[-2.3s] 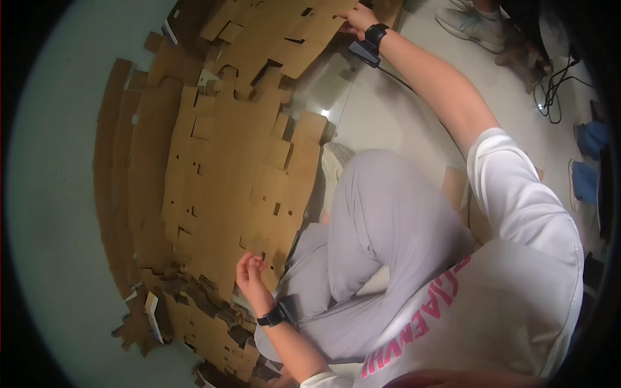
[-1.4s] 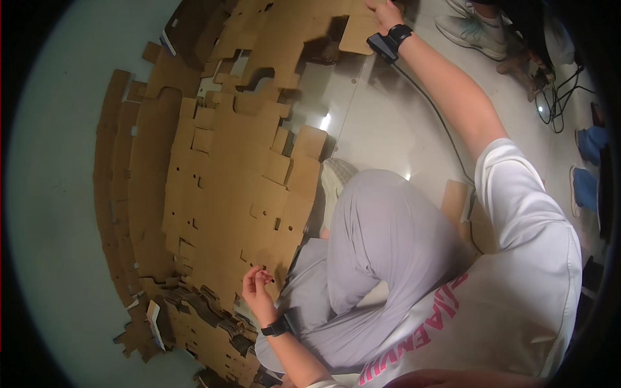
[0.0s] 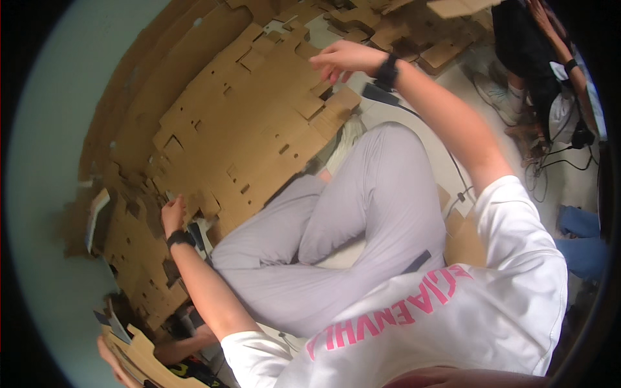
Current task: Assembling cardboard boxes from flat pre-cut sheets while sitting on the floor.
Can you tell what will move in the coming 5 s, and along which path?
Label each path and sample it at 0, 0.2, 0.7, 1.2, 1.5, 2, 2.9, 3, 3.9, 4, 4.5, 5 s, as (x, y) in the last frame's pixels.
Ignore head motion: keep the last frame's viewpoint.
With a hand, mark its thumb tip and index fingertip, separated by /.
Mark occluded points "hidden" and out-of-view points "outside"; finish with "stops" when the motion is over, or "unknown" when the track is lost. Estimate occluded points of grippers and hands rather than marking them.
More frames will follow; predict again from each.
die-cut cardboard sheet with colorful printed side: (238, 121) (238, 121) (244, 127) (239, 120) (237, 117) (233, 114) (231, 109) (231, 108) (235, 109) (236, 108) (243, 109) (243, 108)
left hand: (183, 190)/(182, 197) (226, 206)/(223, 216) (224, 184)/(218, 189) (249, 182)/(243, 185) (247, 176)/(237, 183) (238, 159)/(225, 165) (254, 178)/(245, 156) (248, 172)/(244, 163) (225, 158)/(214, 155) (235, 158)/(222, 157) (242, 173)/(233, 167) (237, 176)/(231, 169)
right hand: (313, 61)/(318, 70) (330, 102)/(341, 87) (314, 92)/(323, 91) (312, 120)/(311, 119) (310, 116)/(309, 114) (282, 104)/(293, 96) (305, 124)/(279, 107) (299, 123)/(277, 109) (287, 81)/(288, 74) (296, 83)/(295, 74) (313, 99)/(312, 91) (315, 96)/(315, 87)

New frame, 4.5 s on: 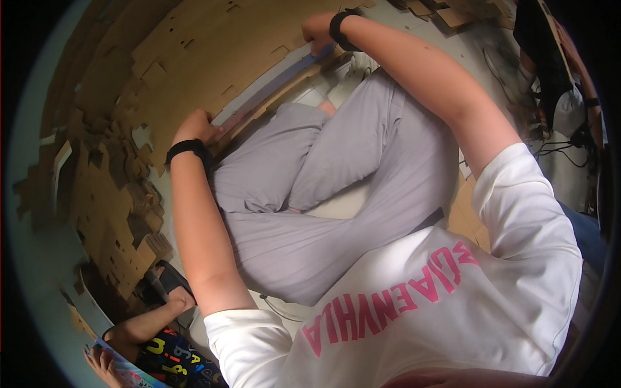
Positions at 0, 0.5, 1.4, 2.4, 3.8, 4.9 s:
left hand: (221, 129)/(210, 122) (214, 133)/(207, 124) (178, 100)/(170, 95) (182, 95)/(168, 83) (158, 112)/(148, 99) (155, 147)/(166, 148)
right hand: (316, 53)/(317, 45) (320, 50)/(321, 40) (297, 6)/(299, 5) (296, 10)/outside (301, 1)/outside (336, 22)/(339, 18)

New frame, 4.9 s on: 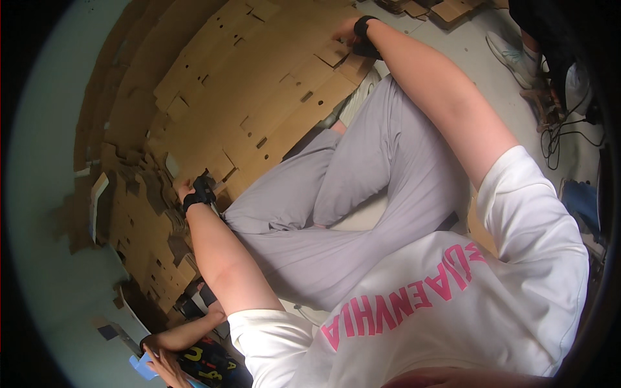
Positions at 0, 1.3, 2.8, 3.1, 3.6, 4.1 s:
left hand: (185, 175)/(195, 175) (188, 148)/(190, 154) (190, 161)/(197, 156) (191, 151)/(193, 149) (209, 142)/(209, 138) (216, 136)/(201, 134)
right hand: (334, 41)/(336, 36) (329, 49)/(329, 41) (319, 43)/(327, 39) (308, 43)/(320, 39) (297, 60)/(295, 51) (300, 48)/(306, 38)

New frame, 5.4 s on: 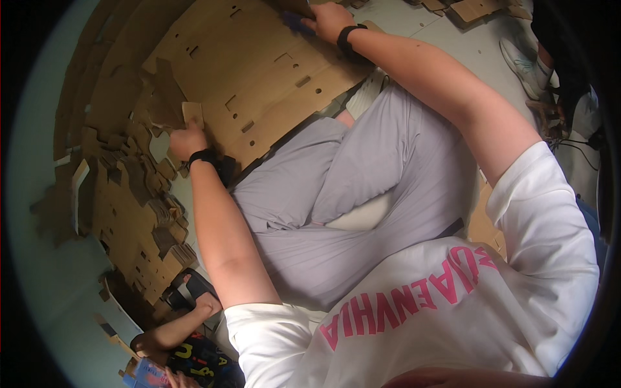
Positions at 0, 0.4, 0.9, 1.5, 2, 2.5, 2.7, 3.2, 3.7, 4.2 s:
die-cut cardboard sheet with colorful printed side: (238, 54) (237, 53) (237, 52) outside (286, 132) (292, 136) (295, 133) (296, 144) (301, 147) (322, 172)
left hand: (195, 115)/(185, 128) (198, 116)/(188, 131) (182, 115)/(177, 126) (83, 149)/(94, 140) (220, 267)/(221, 254) (213, 290)/(223, 295) (151, 255)/(138, 248) (153, 198)/(158, 195) (168, 236)/(145, 220) (168, 230)/(148, 212)
right hand: (304, 18)/(311, 15) (303, 21)/(311, 15) (305, 12)/(310, 9) outside (458, 102)/(446, 98) (447, 105)/(438, 102) (446, 106)/(438, 103) (451, 108)/(440, 97) (531, 164)/(523, 172) outside

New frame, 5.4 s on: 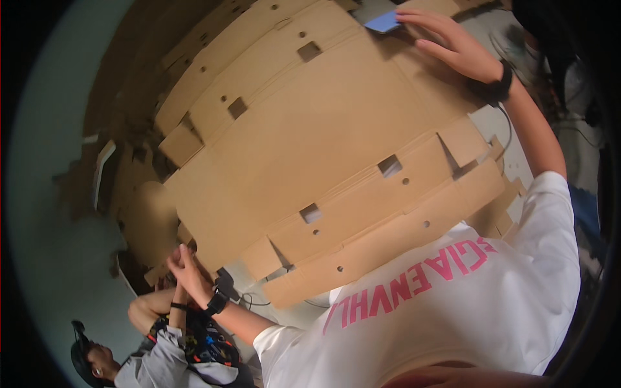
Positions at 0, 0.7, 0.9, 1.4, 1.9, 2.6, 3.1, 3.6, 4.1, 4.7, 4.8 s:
left hand: (179, 247)/(168, 251) (199, 284)/(192, 243) (173, 290)/(184, 238) (200, 271)/(195, 232) (277, 227)/(232, 198) (205, 254)/(188, 240) (206, 252)/(206, 239) (203, 259)/(205, 242) (210, 262)/(222, 249) (131, 149)/(125, 147) (138, 123)/(133, 135)
right hand: (420, 41)/(399, 18) (516, 74)/(490, 60) (533, 90)/(497, 52) (460, 94)/(451, 60) (453, 108)/(435, 70) (485, 63)/(474, 42) (482, 70)/(468, 61) (478, 73)/(461, 70) (476, 76)/(460, 71) (469, 83)/(452, 76) (470, 84)/(453, 76)

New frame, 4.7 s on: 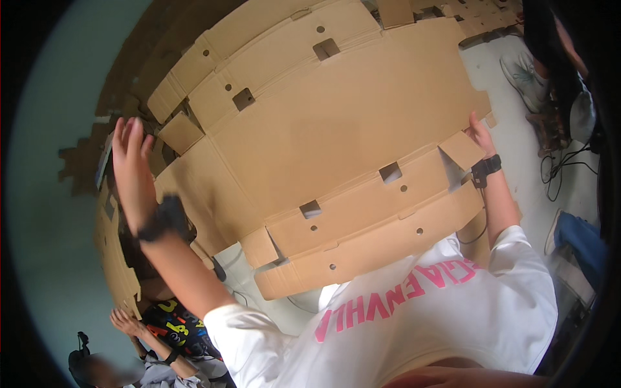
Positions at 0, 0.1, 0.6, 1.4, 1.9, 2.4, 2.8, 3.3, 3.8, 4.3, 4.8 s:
left hand: (139, 133)/(130, 129) (146, 105)/(138, 116) (148, 119)/(152, 109) (133, 127)/(142, 112) (171, 103)/(167, 93) (179, 95)/(165, 92) (200, 101)/(184, 107) (203, 99)/(190, 104) (199, 99)/(193, 91) (207, 103)/(202, 87) (176, 101)/(194, 86)
right hand: (473, 112)/(458, 102) (473, 113)/(458, 103) (485, 125)/(490, 156) outside/(373, 5) outside outside (344, 13)/outside (344, 22)/outside (340, 3)/(343, 0) stops

